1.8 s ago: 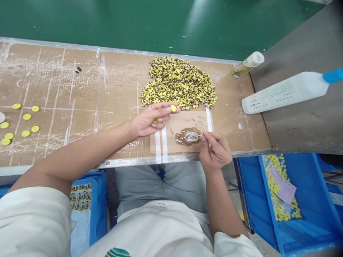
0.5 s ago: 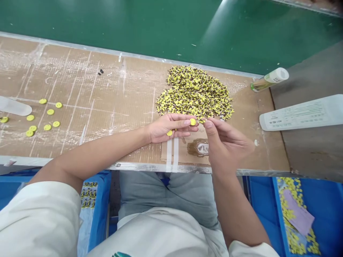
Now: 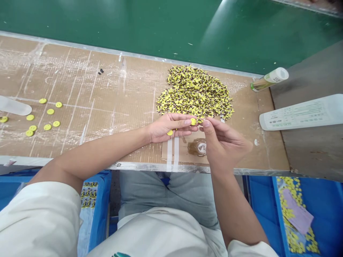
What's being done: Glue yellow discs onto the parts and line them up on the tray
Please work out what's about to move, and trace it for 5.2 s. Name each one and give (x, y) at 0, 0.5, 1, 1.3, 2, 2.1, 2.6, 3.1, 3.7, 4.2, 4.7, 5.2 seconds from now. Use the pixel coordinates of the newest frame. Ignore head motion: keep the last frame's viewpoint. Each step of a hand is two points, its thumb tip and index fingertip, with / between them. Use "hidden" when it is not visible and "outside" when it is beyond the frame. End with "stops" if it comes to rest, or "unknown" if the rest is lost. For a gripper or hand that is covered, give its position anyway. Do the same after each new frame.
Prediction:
yellow disc: (193, 122) (193, 122) (192, 122) (192, 123) (190, 130) (187, 135) (168, 155) (153, 156) (138, 153) (132, 147) (131, 130) (131, 117)
small yellow and black part: (199, 122) (198, 122) (196, 123) (195, 123) (193, 129) (189, 135) (171, 156) (155, 157) (141, 153) (135, 146) (132, 128) (130, 113)
handful of yellow discs: (170, 133) (170, 132) (170, 133) (171, 133) (160, 156) (158, 160) (144, 190) (134, 197) (121, 189) (116, 181) (113, 174) (114, 174)
left hand: (190, 122)/(196, 119) (190, 123)/(196, 119) (191, 123)/(195, 120) (191, 123)/(194, 120) (194, 132)/(197, 134) (192, 140)/(196, 140) (170, 186)/(170, 159) (154, 183)/(153, 166) (137, 175)/(134, 160) (125, 168)/(125, 152) (99, 161)/(107, 154) (102, 161)/(110, 152)
right hand: (207, 124)/(209, 118) (204, 126)/(207, 118) (202, 127)/(205, 120) (200, 127)/(202, 120) (201, 135)/(205, 126) (199, 142)/(203, 133) (180, 178)/(181, 171) (160, 174)/(161, 168) (140, 170)/(140, 162) (130, 162)/(136, 146) (131, 117)/(132, 113) (126, 142)/(127, 132)

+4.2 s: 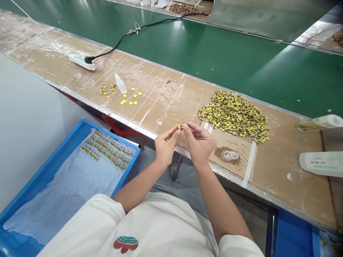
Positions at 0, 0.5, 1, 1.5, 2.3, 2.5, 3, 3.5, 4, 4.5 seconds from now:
yellow disc: (179, 127) (180, 119) (180, 112) stops
small yellow and black part: (182, 127) (181, 117) (181, 109) stops
yellow disc: hidden hidden hidden (171, 138) (194, 148) (195, 149) (191, 144) (194, 141) (194, 140) (197, 141)
handful of yellow discs: (168, 138) (162, 138) (164, 138) (171, 144) (181, 161) (181, 160) (183, 159) (186, 156) (185, 155) (188, 156)
left hand: (180, 131)/(178, 126) (158, 127)/(165, 124) (160, 128)/(168, 124) (173, 131)/(177, 128) (193, 151)/(195, 146) (194, 151)/(197, 146) (190, 145)/(194, 143) (193, 144)/(193, 138) (192, 142)/(193, 138) (196, 144)/(197, 138)
right hand: (185, 127)/(188, 123) (182, 111)/(182, 110) (178, 122)/(178, 118) (179, 139)/(176, 137) (200, 151)/(194, 146) (201, 152)/(199, 140) (208, 141)/(211, 134) (221, 130)/(220, 126) (229, 132)/(221, 127) (228, 134)/(225, 131)

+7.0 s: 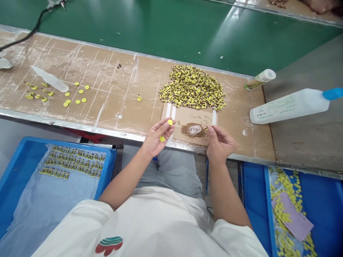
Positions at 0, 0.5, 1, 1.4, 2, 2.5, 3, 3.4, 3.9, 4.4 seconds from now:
yellow disc: (170, 122) (178, 132) (178, 132) (176, 133) (172, 132) (166, 133) (158, 131) (149, 126) (146, 115) (143, 105)
small yellow and black part: (206, 130) (188, 132) (182, 133) (178, 133) (173, 132) (167, 134) (158, 131) (151, 126) (146, 113) (142, 102)
handful of yellow discs: (162, 139) (167, 152) (166, 153) (164, 153) (161, 155) (149, 146) (144, 148) (140, 150) (128, 143) (127, 142)
left hand: (169, 124)/(170, 119) (177, 134)/(180, 129) (176, 135)/(180, 130) (174, 135)/(177, 130) (170, 137)/(173, 132) (165, 140)/(167, 133) (156, 137)/(157, 131) (145, 132)/(146, 126) (125, 131)/(129, 127) (121, 129)/(130, 123)
right hand: (209, 129)/(213, 126) (193, 133)/(197, 129) (186, 134)/(190, 130) (182, 137)/(187, 132) (176, 138)/(180, 134) (169, 135)/(172, 131) (158, 134)/(162, 129) (149, 127)/(153, 122) (141, 103)/(143, 102) (142, 106)/(146, 102)

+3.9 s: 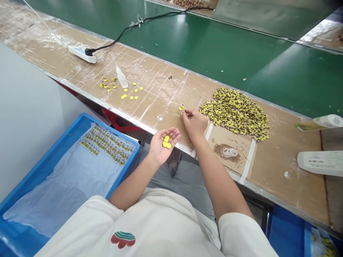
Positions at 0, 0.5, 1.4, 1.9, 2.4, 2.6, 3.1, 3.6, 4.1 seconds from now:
yellow disc: (185, 122) (183, 113) stops
small yellow and black part: (187, 121) (185, 110) stops
yellow disc: hidden hidden hidden (184, 141) (186, 142) (192, 142) (195, 140) (200, 138) (210, 129)
handful of yellow discs: (167, 142) (167, 141) (176, 148) (181, 149) (182, 150) (181, 149) (188, 156) (194, 153) (201, 142)
left hand: (167, 131)/(172, 128) (165, 129)/(174, 126) (181, 137)/(187, 134) (184, 136)/(190, 132) (187, 138)/(191, 131) (186, 138)/(191, 134) (197, 143)/(198, 138) (201, 140)/(201, 137) (211, 131)/(209, 126)
right hand: (185, 112)/(185, 111) (186, 114)/(189, 112) (183, 145)/(178, 140) (188, 144)/(187, 136) (190, 146)/(189, 140) (194, 145)/(199, 136) (201, 143)/(202, 136) (230, 140)/(232, 135) (261, 140)/(264, 136)

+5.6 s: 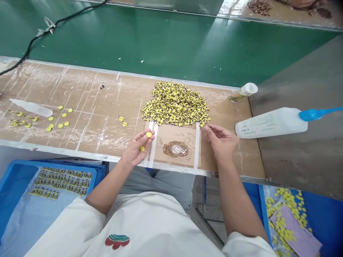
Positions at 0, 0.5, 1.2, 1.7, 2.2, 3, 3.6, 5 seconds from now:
yellow disc: (149, 134) (148, 139) (148, 140) (152, 147) (154, 146) (154, 147) (165, 159) (163, 163)
small yellow and black part: (202, 126) (200, 138) (193, 137) (190, 145) (179, 151) (179, 151) (176, 159) (164, 165)
handful of yellow discs: (143, 148) (140, 155) (144, 156) (146, 163) (149, 163) (149, 164) (156, 177) (154, 180)
left hand: (148, 136)/(148, 131) (147, 141)/(147, 135) (146, 142)/(147, 135) (150, 149)/(152, 144) (153, 148)/(154, 142) (153, 150)/(154, 143) (164, 160)/(167, 154) (163, 165)/(167, 159)
right hand: (206, 128)/(210, 125) (204, 134)/(207, 127) (195, 137)/(197, 132) (193, 145)/(197, 139) (183, 152)/(184, 149) (182, 152)/(183, 149) (181, 159)/(185, 154) (169, 167)/(172, 161)

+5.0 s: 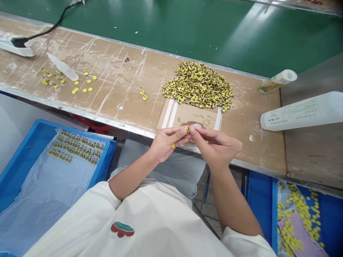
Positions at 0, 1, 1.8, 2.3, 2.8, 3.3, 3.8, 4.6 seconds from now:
yellow disc: (186, 129) (164, 126) (147, 104) stops
small yellow and black part: (189, 129) (166, 125) (149, 101) stops
yellow disc: hidden hidden (141, 134) (140, 133) (147, 137) (162, 133) (167, 134) hidden
handful of yellow discs: (173, 146) hidden (138, 130) (136, 129) (144, 131) (155, 142) hidden hidden
left hand: (186, 131)/(189, 128) (168, 129)/(170, 125) (136, 115)/(144, 112) (134, 117)/(142, 112) (142, 120)/(150, 117) (160, 130)/(164, 129) (165, 134)/(170, 130) (169, 135)/(174, 132)
right hand: (193, 133)/(197, 128) (169, 125)/(172, 123) (151, 99)/(153, 97) (150, 102)/(153, 98) (148, 140)/(146, 133) (167, 138)/(166, 130) (172, 137)/(170, 131) (173, 141)/(171, 136)

